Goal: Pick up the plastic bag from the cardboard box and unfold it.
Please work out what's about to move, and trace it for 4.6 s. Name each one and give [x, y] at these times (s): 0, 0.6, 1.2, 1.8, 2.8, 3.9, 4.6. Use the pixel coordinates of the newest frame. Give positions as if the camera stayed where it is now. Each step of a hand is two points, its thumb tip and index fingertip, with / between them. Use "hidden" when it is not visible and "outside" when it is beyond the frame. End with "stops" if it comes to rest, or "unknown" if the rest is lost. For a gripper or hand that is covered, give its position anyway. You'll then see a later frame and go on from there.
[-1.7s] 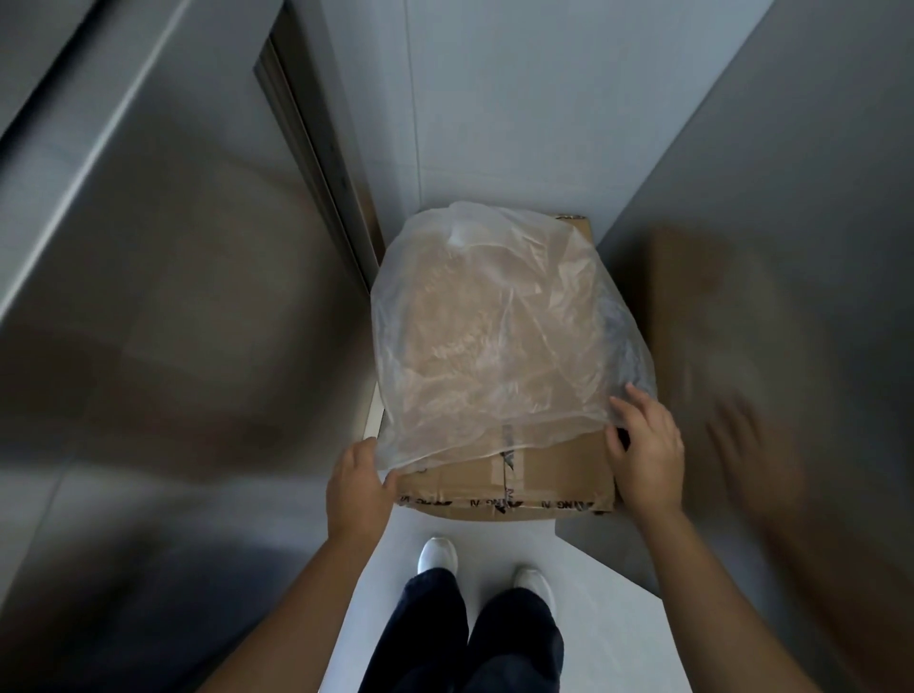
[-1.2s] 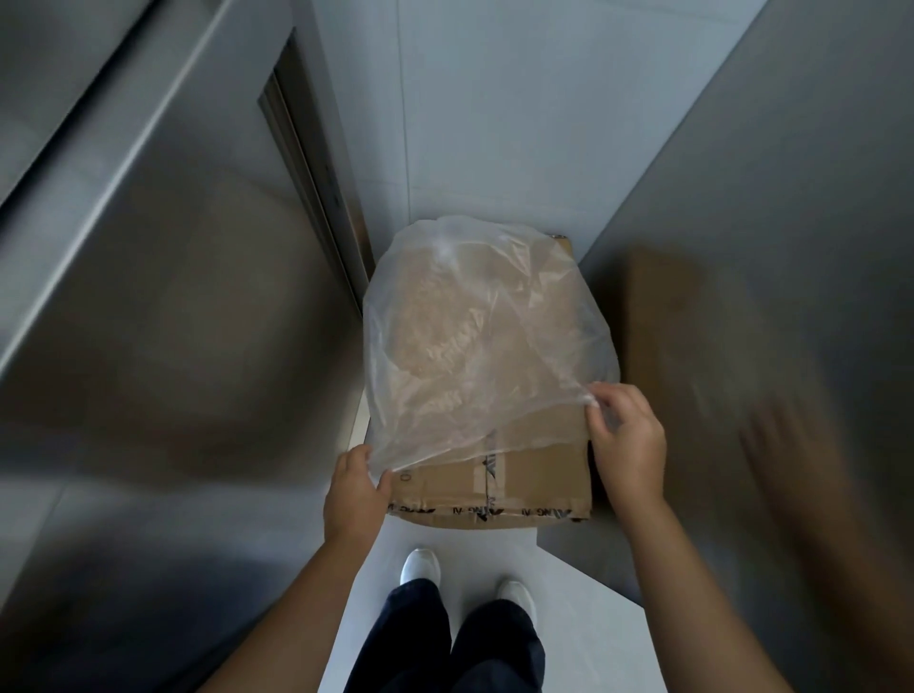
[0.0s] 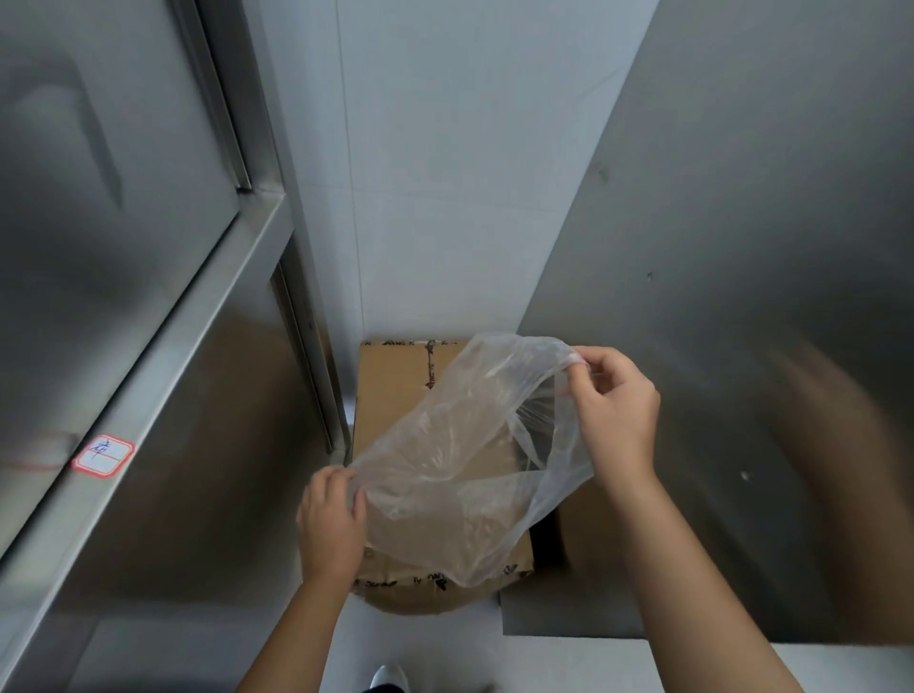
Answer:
translucent plastic bag: [468, 457] [493, 500] outside outside outside hidden hidden
left hand: [359, 494]/[354, 478] [386, 463]/[396, 458] [485, 578]/[493, 576] outside outside unknown
right hand: [575, 360]/[562, 357] [648, 424]/[636, 420] outside outside outside unknown

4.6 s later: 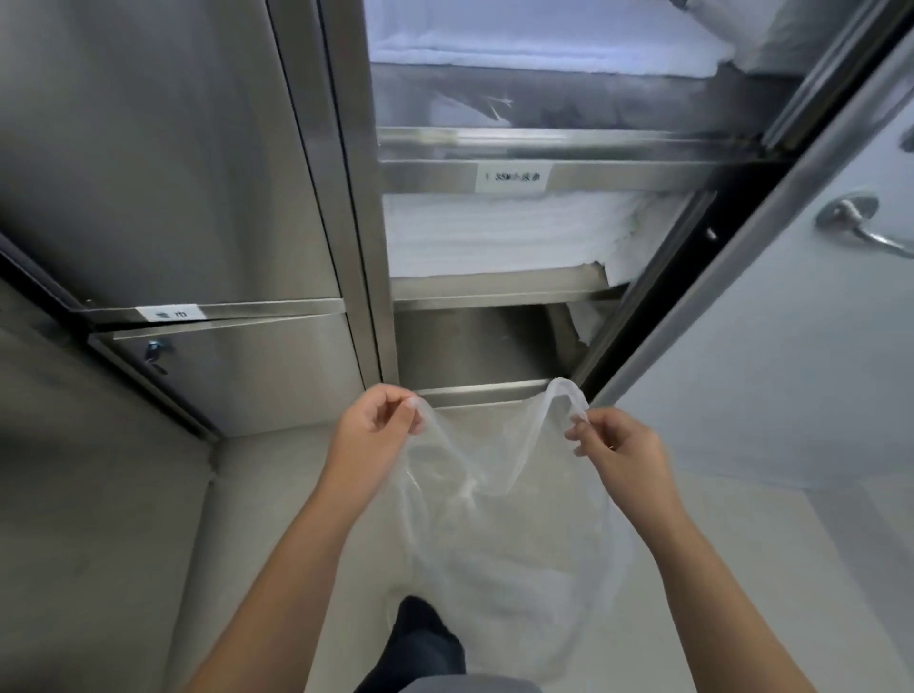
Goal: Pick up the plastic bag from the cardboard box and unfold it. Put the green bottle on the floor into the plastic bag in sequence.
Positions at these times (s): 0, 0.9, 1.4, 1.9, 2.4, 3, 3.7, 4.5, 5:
translucent plastic bag: [510, 532] [359, 368] [439, 552] outside [663, 587] [479, 598] [325, 650] [363, 598] [368, 597]
left hand: [411, 399]/[420, 409] [292, 440]/[310, 427] [432, 691]/[450, 666] outside outside outside [353, 646]/[358, 637] [378, 596]/[383, 595] [388, 590]/[394, 591]
right hand: [574, 416]/[568, 433] [396, 306]/[401, 312] [396, 455]/[416, 460] [557, 583]/[578, 593] [518, 526]/[538, 528] [366, 574]/[375, 583] [327, 566]/[333, 569] [396, 534]/[393, 537] [428, 540]/[412, 541]

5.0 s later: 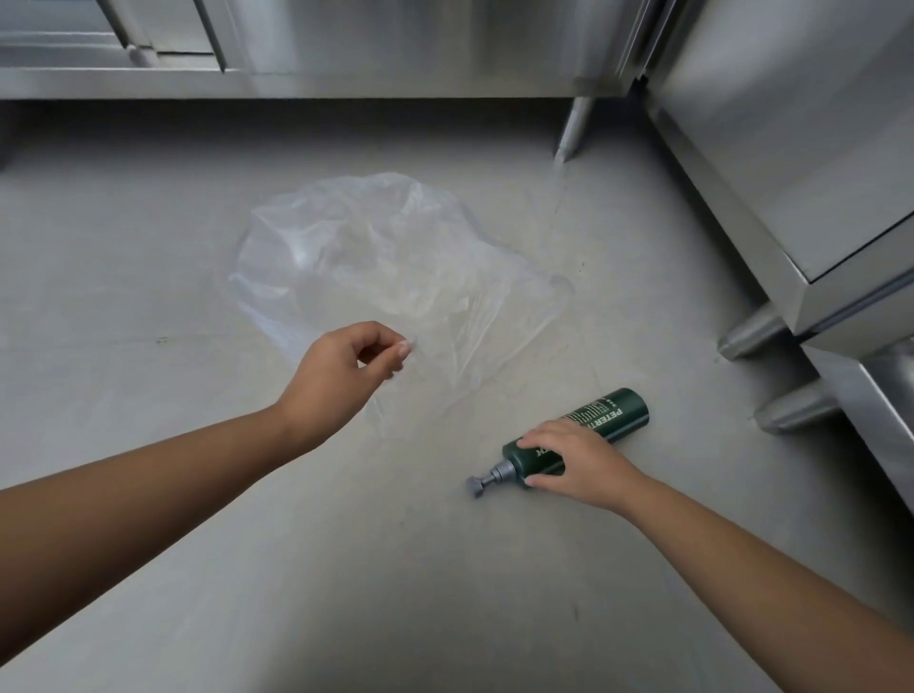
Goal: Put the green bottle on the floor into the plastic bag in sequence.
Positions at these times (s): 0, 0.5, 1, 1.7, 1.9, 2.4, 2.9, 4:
translucent plastic bag: [393, 279] [388, 287] [390, 290] [428, 259] [445, 273] [447, 291] [452, 298] [440, 298]
green pump bottle: [568, 437] [569, 437] [585, 458] [551, 452] [549, 426] [574, 363] [612, 336] [444, 369]
left hand: [409, 341]/[408, 355] [397, 341]/[395, 356] [391, 334]/[389, 349] [412, 258]/[409, 276] [412, 245]/[406, 265] [422, 265]/[415, 286] [457, 305]/[446, 319] [348, 214]/[346, 243]
right hand: [523, 477]/[515, 441] [524, 481]/[504, 432] [522, 483]/[512, 438] [524, 428]/[531, 376] [534, 386]/[558, 341] [633, 291]/[641, 290] [694, 295]/[682, 311] [440, 401]/[444, 348]

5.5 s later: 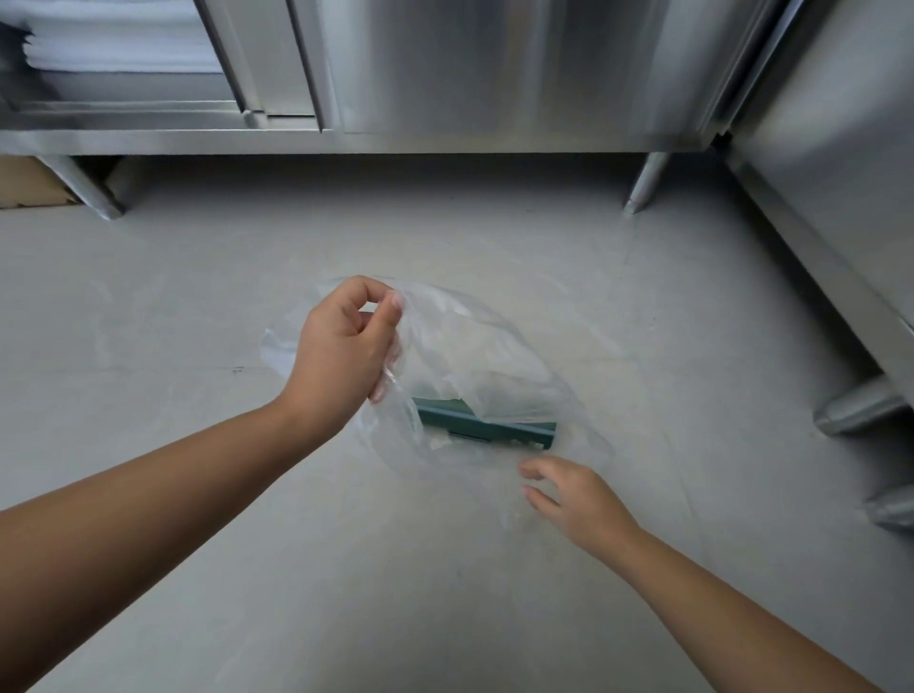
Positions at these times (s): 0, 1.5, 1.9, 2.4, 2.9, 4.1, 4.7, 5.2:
translucent plastic bag: [450, 386] [336, 294] hidden hidden hidden hidden hidden hidden
green pump bottle: [474, 424] [384, 394] [24, 546] hidden hidden outside outside outside
left hand: [395, 293]/[400, 313] outside unknown
right hand: [524, 486]/[518, 463] [606, 302]/[614, 304] unknown

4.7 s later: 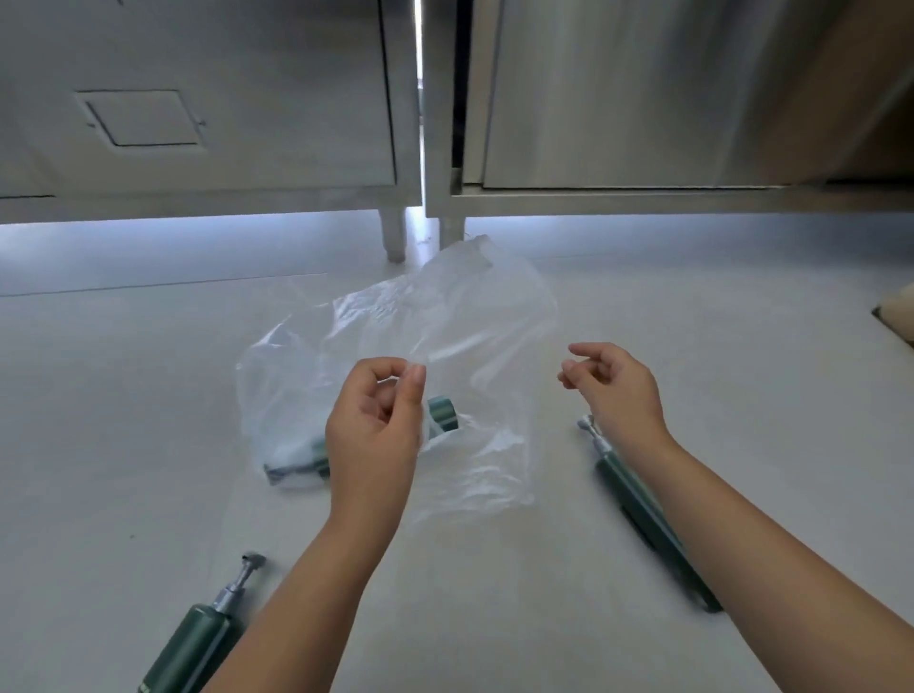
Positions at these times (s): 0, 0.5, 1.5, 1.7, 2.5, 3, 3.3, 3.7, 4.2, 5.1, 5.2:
translucent plastic bag: [414, 364] [436, 385] [453, 402] [453, 399] [437, 402] [425, 412] [436, 405] [451, 413] [456, 427] [413, 422] [409, 421]
green pump bottle: [650, 526] [650, 526] [660, 512] [673, 501] [618, 444] [483, 418] [444, 398] [418, 418] [430, 427] stops
left hand: [415, 361]/[420, 381] [475, 408]/[475, 427] [486, 436]/[484, 453] [486, 431]/[484, 448] [450, 414]/[449, 431] [376, 435]/[377, 454] [364, 422]/[368, 441] [359, 439]/[362, 457] [385, 449]/[386, 466] [318, 423]/[304, 435] [303, 427]/[290, 439]
right hand: [567, 360]/[567, 346] [682, 514]/[689, 491] [691, 590]/[717, 558] [705, 568]/[734, 546] [692, 532]/[718, 491] [553, 469]/[566, 414] [485, 426]/[494, 377] [443, 437]/[446, 389] [483, 446]/[477, 413] [343, 541]/[331, 532] [307, 565]/[289, 558]

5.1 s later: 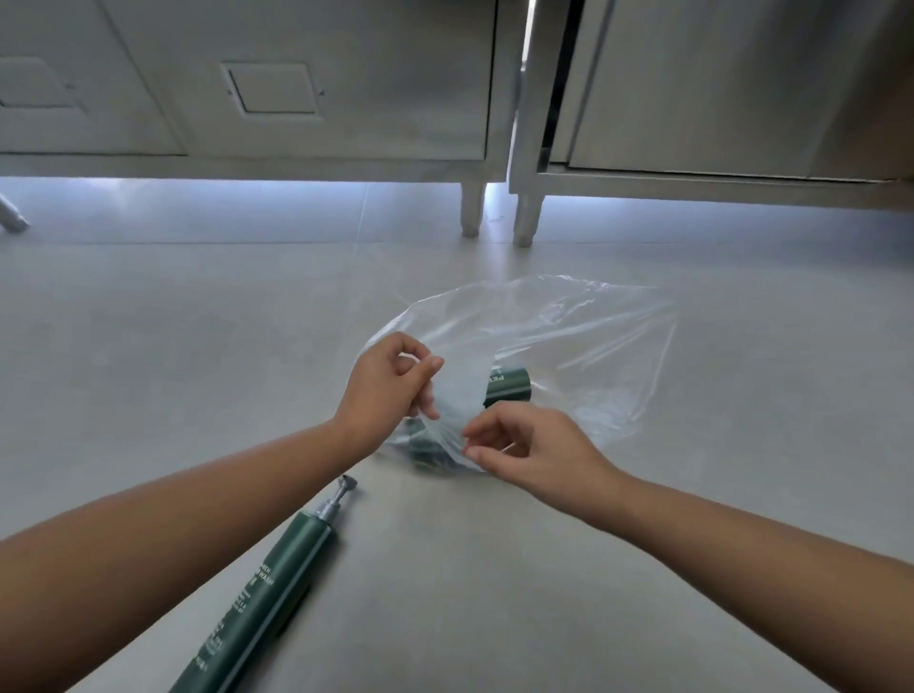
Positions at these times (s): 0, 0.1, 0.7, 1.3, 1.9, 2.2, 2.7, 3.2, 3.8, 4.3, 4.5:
translucent plastic bag: [521, 364] [517, 364] [498, 371] [466, 376] [478, 378] [487, 377] [500, 380] [519, 389] [539, 395] [543, 390] [541, 387]
green pump bottle: [260, 600] [260, 600] [260, 600] [253, 611] [334, 621] [423, 630] [548, 609] [550, 610] [547, 603] [595, 568] [634, 558]
left hand: [436, 358]/[427, 365] [423, 360]/[413, 367] [394, 374]/[388, 380] [384, 383]/[375, 389] [389, 383]/[383, 389] [405, 376]/[401, 384] [434, 388]/[432, 396] [464, 392]/[462, 403] [475, 394]/[476, 406] [479, 378]/[480, 392] [479, 367]/[480, 381]
right hand: [464, 453]/[463, 439] [429, 471]/[422, 459] [322, 539]/[338, 514] [261, 553]/[333, 533] [324, 570]/[374, 529] [387, 590]/[417, 527] [505, 576]/[510, 518] [608, 613]/[603, 556] outside/[592, 628] [640, 636]/[656, 590] [684, 603]/[706, 567]

